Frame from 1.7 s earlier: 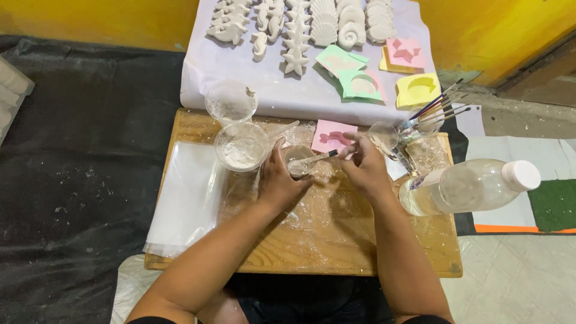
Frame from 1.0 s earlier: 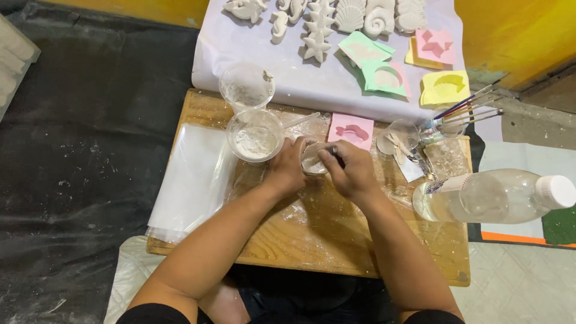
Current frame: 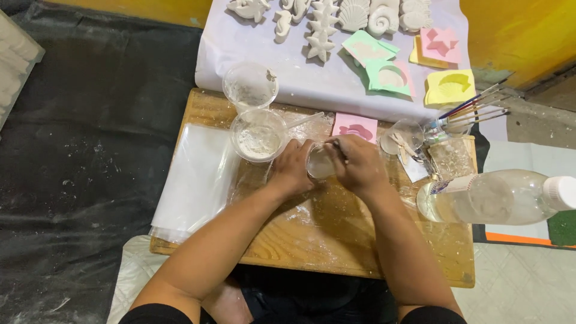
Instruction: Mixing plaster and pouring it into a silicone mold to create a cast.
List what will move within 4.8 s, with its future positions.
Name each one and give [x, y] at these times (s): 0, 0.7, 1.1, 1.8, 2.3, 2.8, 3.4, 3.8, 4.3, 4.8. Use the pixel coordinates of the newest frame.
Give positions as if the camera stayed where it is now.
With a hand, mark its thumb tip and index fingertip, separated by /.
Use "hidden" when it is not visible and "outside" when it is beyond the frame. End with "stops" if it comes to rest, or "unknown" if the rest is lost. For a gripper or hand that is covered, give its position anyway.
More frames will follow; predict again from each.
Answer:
black-handled metal stirring tool: [334, 147] [319, 148] [341, 146] [327, 150] [348, 156] [329, 160] [322, 148] [347, 141] [333, 165] [320, 157]
left hand: [313, 183]/[314, 151] [324, 184]/[314, 155] [320, 184]/[316, 152] [319, 184]/[318, 152] [322, 184]/[316, 149] [325, 185]/[317, 154] [318, 183]/[317, 157] [325, 185]/[319, 155] [318, 181]/[317, 154] [318, 185]/[317, 158]
right hand: [327, 150]/[330, 149] [313, 149]/[319, 152] [334, 145]/[341, 148] [333, 148]/[332, 142] [340, 159]/[343, 159] [322, 165]/[327, 166] [314, 149]/[319, 151] [338, 137]/[344, 146] [330, 167]/[327, 165] [312, 161]/[314, 163]

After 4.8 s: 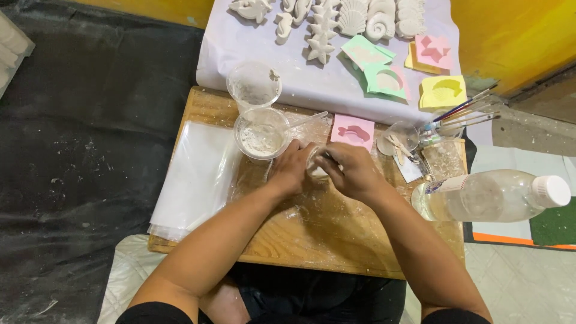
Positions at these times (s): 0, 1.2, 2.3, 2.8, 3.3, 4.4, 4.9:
black-handled metal stirring tool: [323, 155] [325, 147] [332, 151] [347, 166] [335, 167] [337, 149] [346, 159]
right hand: [315, 159]/[317, 161] [317, 150]/[318, 152] [331, 153]/[327, 148] [349, 164]/[347, 161] [332, 172]/[333, 174] [336, 147]/[336, 145] [353, 156]/[352, 152]

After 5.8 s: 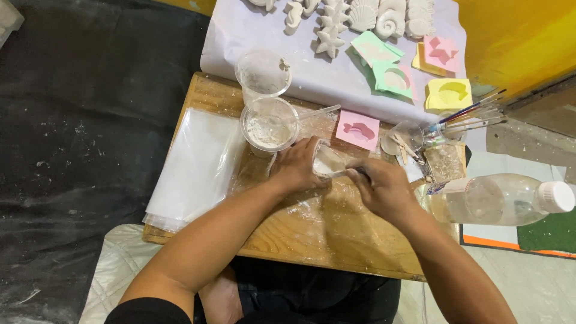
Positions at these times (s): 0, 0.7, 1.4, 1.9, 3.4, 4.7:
black-handled metal stirring tool: [347, 172] [350, 150] [347, 149] [345, 149] [350, 146] [345, 153]
left hand: [324, 184]/[321, 147] [322, 188]/[319, 149] [327, 190]/[324, 146] [328, 194]/[332, 147] [323, 194]/[330, 143] [325, 205]/[332, 138]
right hand: [349, 172]/[349, 171] [350, 151]/[352, 147] [349, 146]/[348, 143] [348, 147]/[349, 143] [347, 145]/[347, 145] [342, 161]/[346, 151]

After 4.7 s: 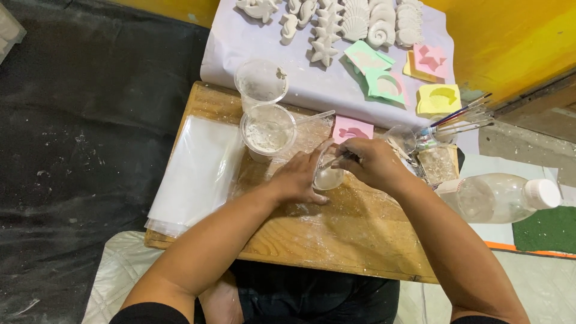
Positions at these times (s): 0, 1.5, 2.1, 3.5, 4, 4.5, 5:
black-handled metal stirring tool: [341, 157] [348, 178] [331, 158] [338, 155] [349, 172] [339, 169] [336, 158]
left hand: [323, 207]/[328, 142] [319, 195]/[321, 141] [322, 195]/[324, 140] [322, 194]/[322, 141] [328, 198]/[323, 138] [319, 196]/[322, 140] [323, 205]/[322, 141]
right hand: [338, 164]/[341, 154] [356, 179]/[357, 178] [332, 159]/[336, 157] [339, 156]/[344, 152] [349, 175]/[348, 171] [332, 175]/[333, 176] [327, 160]/[332, 169]

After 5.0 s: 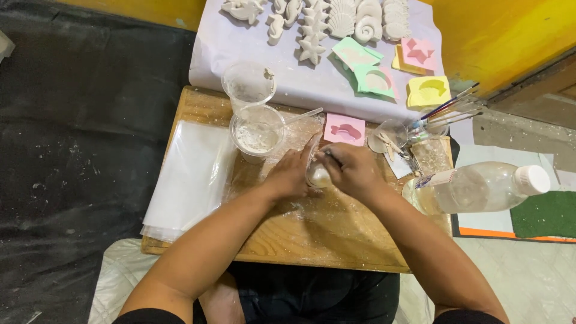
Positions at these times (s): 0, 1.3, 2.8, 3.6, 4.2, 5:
black-handled metal stirring tool: [327, 155] [324, 158] [331, 174] [338, 169] [341, 168] [331, 156]
right hand: [318, 157]/[323, 165] [319, 160]/[322, 166] [327, 173]/[331, 178] [337, 166]/[338, 167] [338, 166]/[339, 167] [326, 157]/[326, 162]

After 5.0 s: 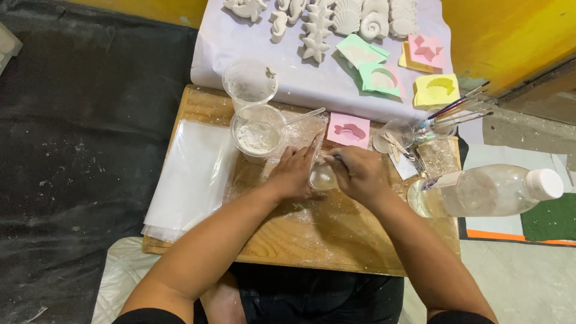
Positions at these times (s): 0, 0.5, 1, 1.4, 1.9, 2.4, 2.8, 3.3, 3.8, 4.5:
black-handled metal stirring tool: [334, 157] [347, 157] [349, 160] [335, 174] [334, 173] [332, 175] [330, 159] [333, 155] [340, 156] [344, 150]
right hand: [328, 158]/[328, 163] [341, 155]/[341, 158] [343, 158]/[344, 157] [331, 174]/[333, 174] [332, 175]/[332, 174] [328, 176]/[328, 176] [321, 161]/[321, 161] [327, 156]/[327, 157] [334, 157]/[333, 157] [336, 147]/[337, 149]

